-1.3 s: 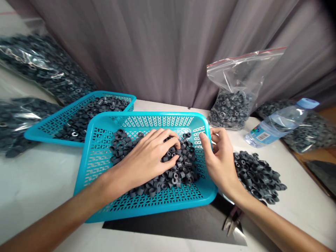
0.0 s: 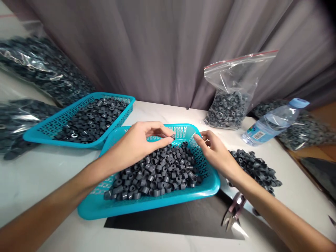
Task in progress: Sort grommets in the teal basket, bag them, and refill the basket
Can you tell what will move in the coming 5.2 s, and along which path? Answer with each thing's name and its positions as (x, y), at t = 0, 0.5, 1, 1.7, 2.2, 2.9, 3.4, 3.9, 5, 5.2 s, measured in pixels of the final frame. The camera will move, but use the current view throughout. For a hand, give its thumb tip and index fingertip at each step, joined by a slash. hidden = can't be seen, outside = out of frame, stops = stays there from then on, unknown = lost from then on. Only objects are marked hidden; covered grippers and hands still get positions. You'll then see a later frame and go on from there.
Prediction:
teal plastic basket: (151, 170) (156, 145) stops
pink thread snips: (234, 209) (236, 213) (237, 216) (229, 194) (220, 193) (218, 193) (219, 193) (217, 192) (217, 192) (219, 190)
single dark grommet: (173, 137) (243, 231) (214, 217) (203, 187) (203, 189) (204, 191) stops
left hand: (176, 140)/(174, 140) (247, 249)/(247, 230) (218, 222)/(218, 212) (203, 191)/(205, 183) (205, 195)/(206, 183) (207, 195)/(210, 185) stops
right hand: (196, 135)/(199, 137) (237, 207)/(231, 203) (237, 214)/(240, 214) (224, 201)/(217, 180) (221, 201)/(212, 179) (221, 200)/(212, 180) (222, 200)/(214, 180) (220, 201)/(212, 179) (221, 200)/(213, 180) (225, 196)/(217, 177)

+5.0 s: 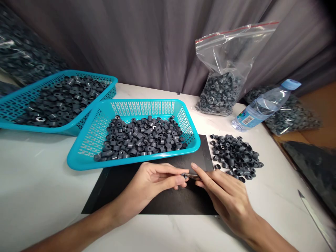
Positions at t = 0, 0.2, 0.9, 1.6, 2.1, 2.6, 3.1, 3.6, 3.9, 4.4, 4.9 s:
pink thread snips: (198, 177) (200, 175) (201, 169) (200, 167) (211, 174) stops
clear zip bag of grommets: (226, 72) (226, 72) (226, 72) (226, 72) (221, 71) (213, 85) (214, 89) (223, 82) (235, 73) (250, 70) (238, 74)
handful of dark grommets: hidden hidden hidden hidden (173, 120) (166, 88) (232, 36) hidden hidden hidden hidden
left hand: (188, 179)/(191, 173) (187, 180)/(191, 173) (171, 141)/(176, 131) (175, 139)/(172, 128) (177, 121)/(173, 123) (176, 78)/(166, 94) (241, 43)/(231, 42) (239, 65)/(233, 62) (253, 51)/(247, 48) outside/(249, 31) (162, 151)/(156, 127)
right hand: (202, 184)/(194, 166) (205, 181)/(199, 162) (199, 173)/(196, 157) (197, 169)/(193, 155) (234, 49)/(229, 40) (218, 60)/(220, 48) (228, 62)/(223, 60) (242, 51)/(233, 57) (271, 26)/(254, 38) (294, 24)/(277, 39) (268, 46)/(260, 51)

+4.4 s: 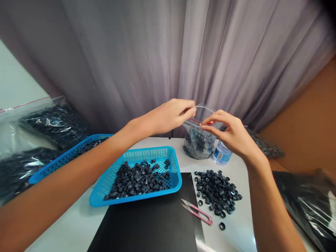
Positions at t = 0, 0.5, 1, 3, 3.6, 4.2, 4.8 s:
handful of dark grommets: hidden hidden hidden hidden (164, 177) (163, 164) (178, 116)
left hand: (193, 115)/(191, 122) (159, 193)/(156, 171) (160, 180)/(159, 178) (206, 110)/(204, 115) (169, 181)/(170, 180) (173, 165)/(172, 165) (191, 115)/(189, 115)
right hand: (201, 126)/(202, 126) (198, 130)/(197, 130) (197, 132)/(197, 133) (206, 128)/(203, 127) (203, 131)/(203, 130) (203, 130)/(205, 129) (201, 129)/(200, 130)

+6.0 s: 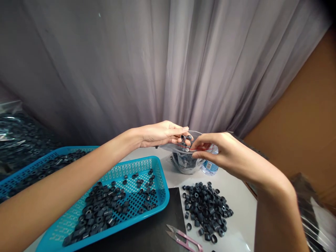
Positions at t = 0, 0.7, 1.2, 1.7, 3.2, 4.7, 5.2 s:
teal plastic basket: (110, 202) (110, 202) (110, 202) (110, 202) (110, 202) (129, 221) (121, 220)
clear zip bag of grommets: (185, 155) (186, 156) (187, 157) (186, 156) (182, 161) (181, 161) (185, 160)
left hand: (194, 130)/(195, 141) (198, 140)/(191, 148) (196, 134)/(197, 147) (196, 129)/(196, 137) (158, 185)/(165, 183) (169, 198)/(171, 197) (174, 142)/(174, 146)

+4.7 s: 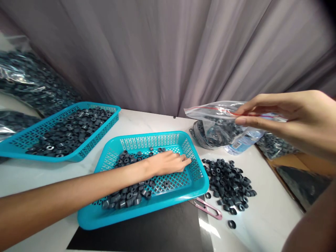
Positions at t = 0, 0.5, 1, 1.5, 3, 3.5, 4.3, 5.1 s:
teal plastic basket: (147, 176) (144, 177) (144, 177) (144, 177) (156, 168) stops
clear zip bag of grommets: (214, 127) (222, 126) (227, 127) (230, 137) (222, 130) (221, 128) (221, 129) (221, 132)
handful of dark grommets: hidden (208, 94) (229, 116) hidden hidden hidden hidden hidden
left hand: (183, 163)/(185, 163) (221, 95)/(212, 104) (242, 124)/(228, 127) (253, 136)/(249, 135) (177, 175)/(164, 139) (182, 159)/(170, 143) (147, 190)/(158, 155) (160, 161)/(154, 166)
right hand: (239, 121)/(237, 120) (240, 120)/(233, 119) (249, 131)/(243, 133) (254, 134)/(247, 124) (243, 125)/(238, 113) (242, 122)/(238, 113) (241, 122)/(235, 117) (240, 125)/(234, 118)

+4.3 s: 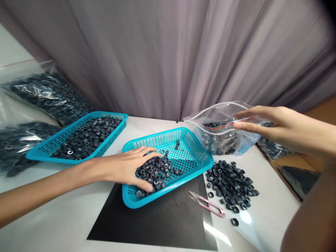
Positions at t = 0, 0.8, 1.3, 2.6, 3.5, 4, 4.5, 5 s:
clear zip bag of grommets: (219, 131) (219, 133) (219, 134) (217, 131) (231, 127) (218, 132) stops
handful of dark grommets: hidden (158, 158) (158, 156) (171, 148) hidden hidden hidden hidden
left hand: (155, 187)/(164, 156) (166, 161)/(161, 166) (171, 145)/(165, 155) (187, 136)/(177, 148) (239, 132)/(233, 131) (139, 206)/(159, 161) (143, 201)/(165, 173) (147, 180)/(165, 173)
right hand: (236, 124)/(233, 119) (235, 127)/(232, 121) (235, 127)/(232, 122) (231, 125)/(228, 119) (242, 131)/(235, 110) (230, 133)/(227, 115) (229, 135)/(226, 117) (230, 132)/(227, 116)

